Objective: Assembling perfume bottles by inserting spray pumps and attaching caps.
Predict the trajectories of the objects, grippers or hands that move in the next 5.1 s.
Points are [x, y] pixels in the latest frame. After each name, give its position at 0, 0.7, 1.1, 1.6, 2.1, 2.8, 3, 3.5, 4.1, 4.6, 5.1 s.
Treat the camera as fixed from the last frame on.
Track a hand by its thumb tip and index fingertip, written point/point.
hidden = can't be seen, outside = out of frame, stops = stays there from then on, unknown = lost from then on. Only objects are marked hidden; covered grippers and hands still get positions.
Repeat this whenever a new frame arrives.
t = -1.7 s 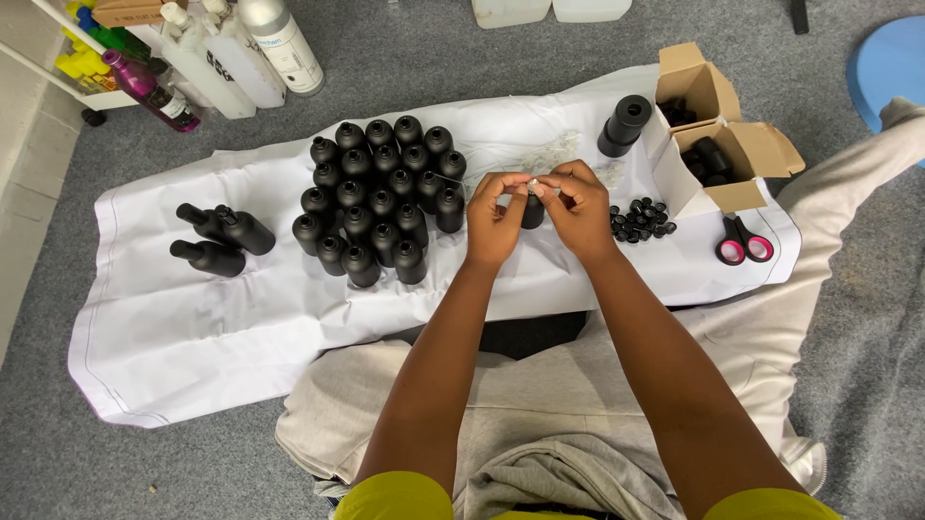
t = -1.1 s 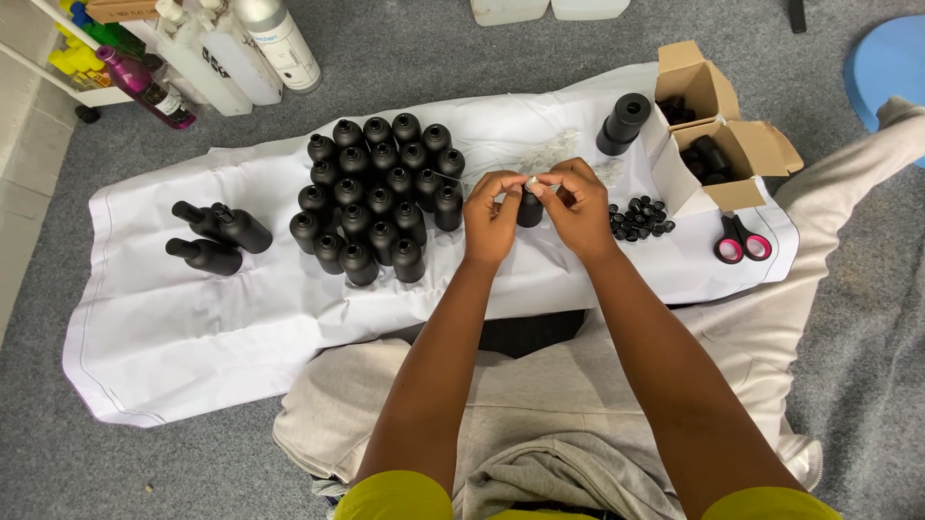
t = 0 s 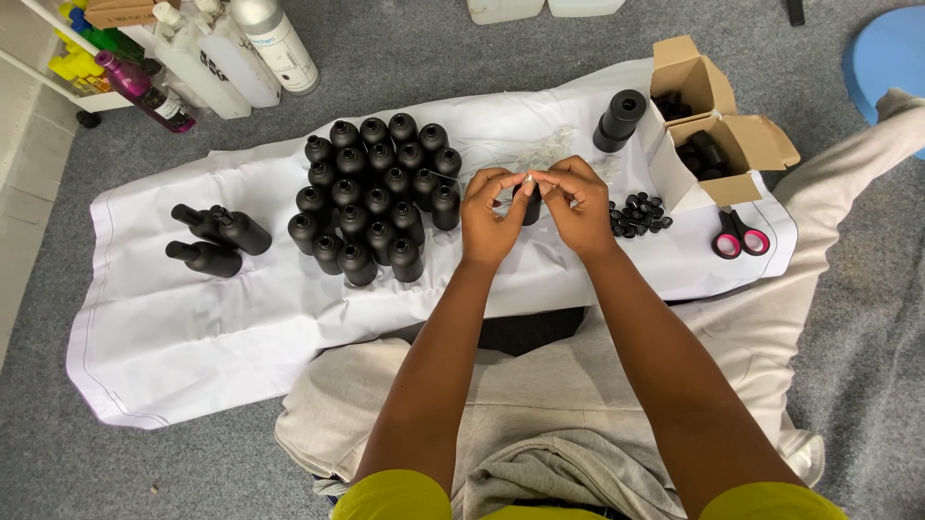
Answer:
left hand: [530, 185]/[525, 175] [535, 188]/[525, 183] [534, 188]/[528, 175] [532, 186]/[526, 176] [539, 195]/[523, 167] [535, 201]/[526, 166] [534, 197]/[531, 167] [537, 204]/[528, 174] stops
right hand: [544, 181]/[533, 167] [547, 175]/[531, 170] [546, 178]/[535, 168] [551, 179]/[534, 167] [553, 176]/[534, 166] [530, 181]/[531, 169] [532, 182]/[533, 171] [536, 177]/[527, 161] [526, 180]/[528, 168] stops

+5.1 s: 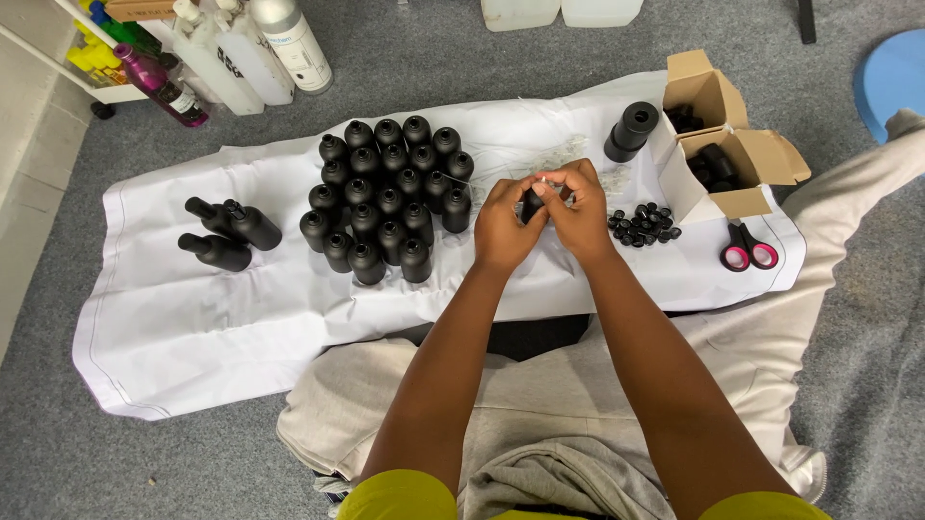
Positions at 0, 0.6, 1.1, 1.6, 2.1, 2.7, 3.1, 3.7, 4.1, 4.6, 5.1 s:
black perfume bottle: [532, 205] [532, 204] [532, 203] [531, 204] [531, 205] [534, 201] [534, 200] [531, 204] [530, 204] [541, 206] [548, 224]
white spray pump: [539, 182] [538, 185] [537, 186] [537, 185] [538, 186] [539, 183] [539, 183] [539, 184] [540, 184] [553, 187] [553, 208]
left hand: [545, 211]/[534, 181] [546, 212]/[533, 180] [547, 209]/[532, 181] [549, 209]/[532, 180] [548, 209]/[535, 180] [554, 205]/[536, 175] [553, 204]/[538, 178] [544, 209]/[532, 183] [545, 208]/[530, 177] [560, 215]/[547, 183] [564, 238]/[553, 206]
right hand: [533, 185]/[536, 172] [546, 183]/[534, 169] [542, 183]/[531, 175] [545, 179]/[533, 173] [543, 181]/[537, 173] [561, 175]/[542, 166] [558, 175]/[542, 173] [539, 185]/[539, 171] [537, 187]/[538, 173] [587, 173]/[553, 167] [583, 172]/[554, 175]

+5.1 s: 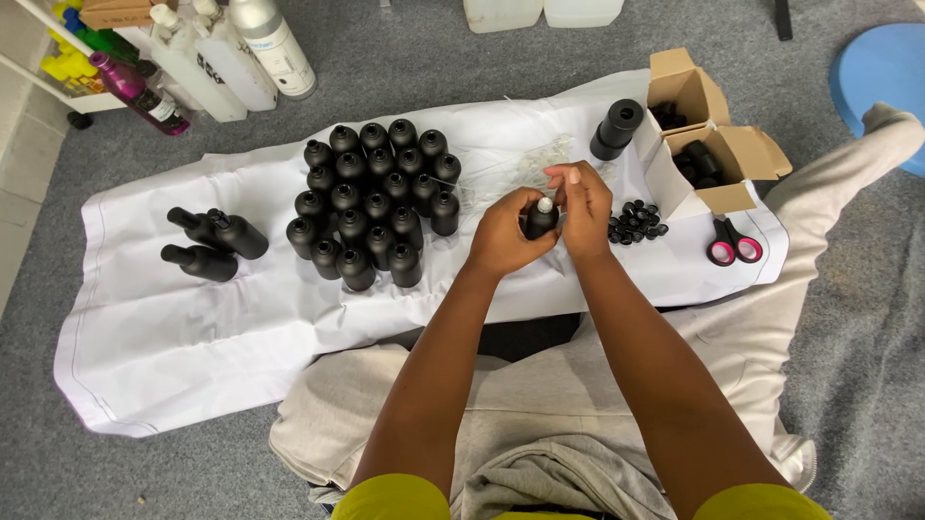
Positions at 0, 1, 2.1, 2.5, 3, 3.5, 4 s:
left hand: [556, 235]/[544, 203] [562, 250]/[547, 217] [563, 242]/[543, 226] [565, 226]/[540, 204] [560, 225]/[536, 204] [571, 230]/[551, 202] [577, 230]/[556, 203]
right hand: [574, 169]/[546, 173] [589, 161]/[555, 166] [552, 208]/[538, 198] [548, 191]/[538, 186] [544, 192]/[537, 190] [690, 44]/[686, 38] [675, 113]/[683, 111]

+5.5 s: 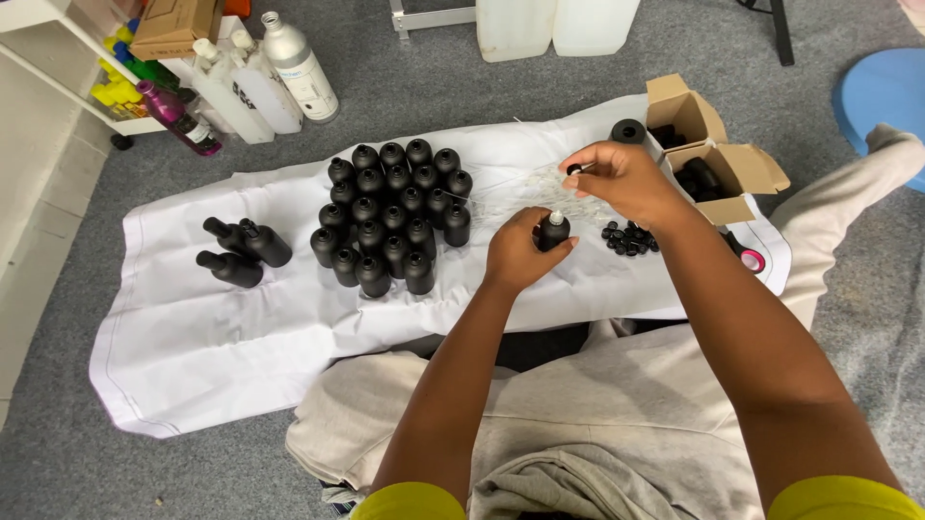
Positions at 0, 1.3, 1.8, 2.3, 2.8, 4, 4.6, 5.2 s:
small black collar cap: [574, 170] [557, 213] [557, 213] [557, 212] [557, 214] [558, 212] [555, 216] [598, 177]
right hand: [572, 181]/[568, 163] [555, 217]/[548, 208] [554, 225]/[547, 211] [554, 224]/[549, 212] [555, 224]/[546, 215] [555, 223]/[553, 206] [556, 226]/[553, 206] [604, 183]/[589, 173]

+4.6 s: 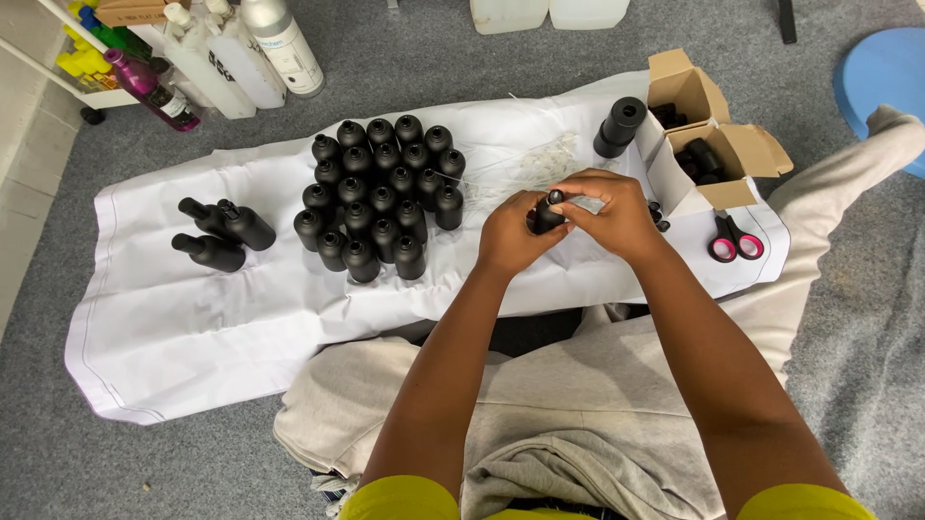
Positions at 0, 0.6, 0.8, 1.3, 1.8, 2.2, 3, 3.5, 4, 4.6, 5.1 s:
small black collar cap: [555, 198] [599, 157] [610, 154] [588, 163] [589, 157] [581, 178] [578, 168] [587, 160] [591, 154] [553, 197] [550, 196]
right hand: [556, 209]/[553, 188] [605, 163]/[590, 152] [629, 151]/[595, 152] [583, 177]/[590, 153] [597, 158]/[590, 146] [577, 192]/[580, 172] [571, 180]/[571, 159] [595, 147]/[583, 150] [610, 144]/[589, 145] [555, 193]/[544, 183] [552, 195]/[541, 183]

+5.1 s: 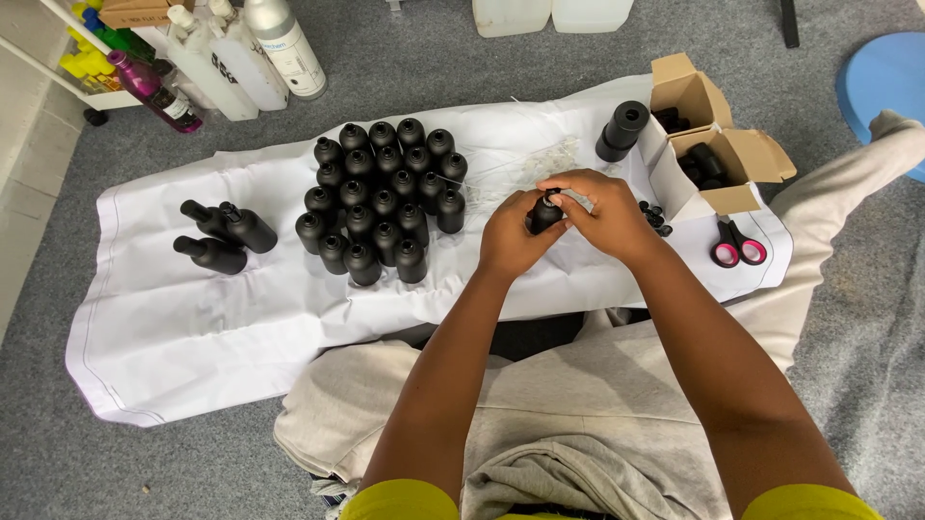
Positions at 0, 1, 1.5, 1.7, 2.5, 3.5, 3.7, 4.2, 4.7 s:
black cylindrical pressing tool: [622, 131] [622, 131] [622, 131] [613, 142] [688, 83] [581, 147] [579, 140] [571, 139] [565, 141]
left hand: [566, 224]/[551, 199] [565, 222]/[546, 198] [569, 222]/[547, 195] [570, 223]/[546, 194] [547, 220]/[536, 203] [561, 216]/[552, 213] [570, 209]/[562, 205] [566, 212]/[561, 208] [565, 215]/[559, 209]
right hand: [554, 196]/[544, 183] [548, 198]/[538, 182] [589, 158]/[576, 150] [607, 136]/[602, 121] [745, 48]/[708, 49] [581, 104]/[596, 98] [575, 102]/[592, 92] [562, 106]/[576, 101] [555, 112]/[568, 103]

